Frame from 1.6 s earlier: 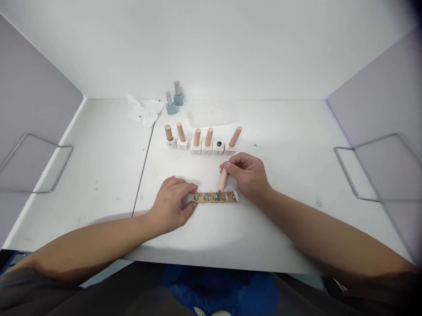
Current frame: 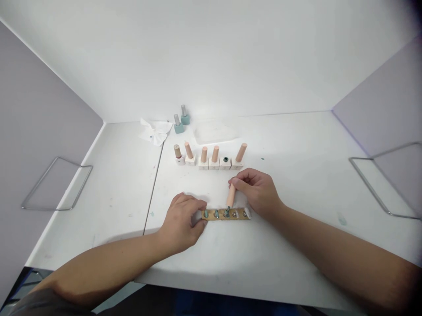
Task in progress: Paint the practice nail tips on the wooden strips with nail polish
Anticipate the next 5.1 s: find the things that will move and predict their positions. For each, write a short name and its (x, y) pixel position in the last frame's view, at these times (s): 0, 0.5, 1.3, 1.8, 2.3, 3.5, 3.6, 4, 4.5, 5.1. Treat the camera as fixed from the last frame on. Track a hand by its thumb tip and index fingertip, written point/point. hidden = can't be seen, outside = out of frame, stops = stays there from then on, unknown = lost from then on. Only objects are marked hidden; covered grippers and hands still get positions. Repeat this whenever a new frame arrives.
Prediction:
nail polish brush with peach cap: (231, 197) (229, 191) (229, 192) (231, 192) (249, 196) (234, 215) (234, 216) (235, 225) (236, 218) (239, 223)
right hand: (232, 179)/(236, 184) (235, 175)/(238, 180) (235, 176)/(238, 181) (237, 176)/(240, 180) (263, 186)/(265, 184) (247, 210)/(248, 215) (248, 212)/(248, 216) (250, 215)/(246, 222) (250, 212)/(249, 217) (253, 214)/(252, 221)

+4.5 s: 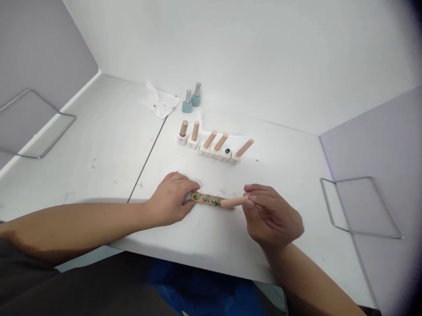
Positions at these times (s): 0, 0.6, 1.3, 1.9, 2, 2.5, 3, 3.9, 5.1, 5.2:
nail polish brush with peach cap: (233, 202) (235, 206) (237, 205) (258, 148) (255, 143) (240, 142) (236, 144) (229, 147) (249, 181) (245, 188)
right hand: (246, 199)/(249, 202) (249, 201)/(252, 206) (251, 202)/(254, 203) (279, 142)/(280, 140) (274, 137)/(273, 137) (255, 134)/(248, 141) (247, 137)/(241, 144) (239, 140)/(238, 147) (264, 169)/(266, 171) (260, 174)/(262, 178)

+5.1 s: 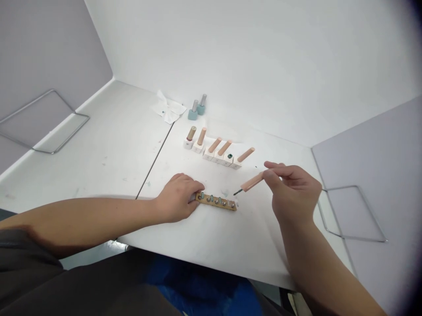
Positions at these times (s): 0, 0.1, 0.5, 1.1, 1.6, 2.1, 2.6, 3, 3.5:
nail polish brush with peach cap: (251, 183) (248, 189) (244, 191) (238, 189) (240, 187) (244, 189) (240, 188) (243, 186) (241, 190)
right hand: (265, 171)/(267, 174) (261, 176)/(264, 180) (253, 179)/(257, 183) (246, 178)/(248, 181) (249, 177)/(251, 180) (256, 177)/(257, 179) (251, 178)/(250, 180) (256, 177)/(256, 179) (252, 179)/(252, 182)

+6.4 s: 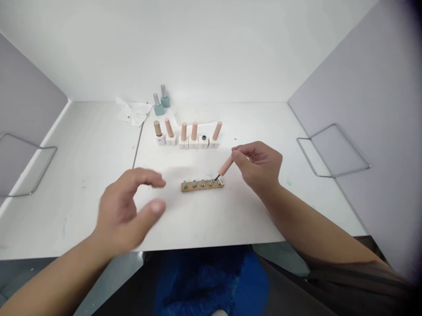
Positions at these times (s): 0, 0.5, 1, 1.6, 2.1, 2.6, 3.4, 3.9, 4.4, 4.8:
nail polish brush with peach cap: (226, 167) (224, 168) (221, 169) (218, 167) (221, 168) (222, 165) (220, 167) (220, 172) stops
left hand: (158, 196)/(159, 182) (184, 202)/(188, 172) (185, 192)/(191, 173) stops
right hand: (236, 152)/(236, 156) (233, 155)/(234, 158) (229, 156)/(229, 159) (227, 154)/(227, 156) (229, 155)/(230, 157) (231, 152)/(232, 155) (229, 156)/(229, 158) (229, 163)/(229, 167) stops

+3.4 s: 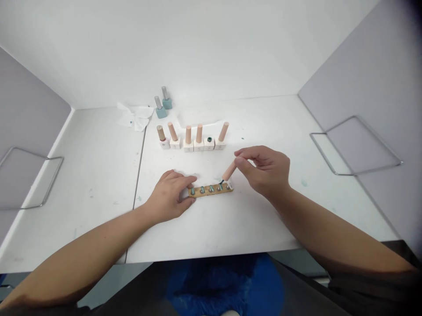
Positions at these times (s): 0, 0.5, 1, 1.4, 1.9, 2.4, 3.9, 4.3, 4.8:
nail polish brush with peach cap: (229, 171) (230, 177) (230, 180) (229, 179) (227, 169) (229, 173) (231, 178) (229, 170) (229, 174)
right hand: (238, 159)/(239, 162) (239, 167)/(239, 171) (238, 170)/(239, 174) (237, 167)/(239, 170) (236, 158)/(237, 160) (237, 162)/(237, 167) (238, 167)/(240, 170) (238, 159)/(238, 163) (236, 163)/(238, 166)

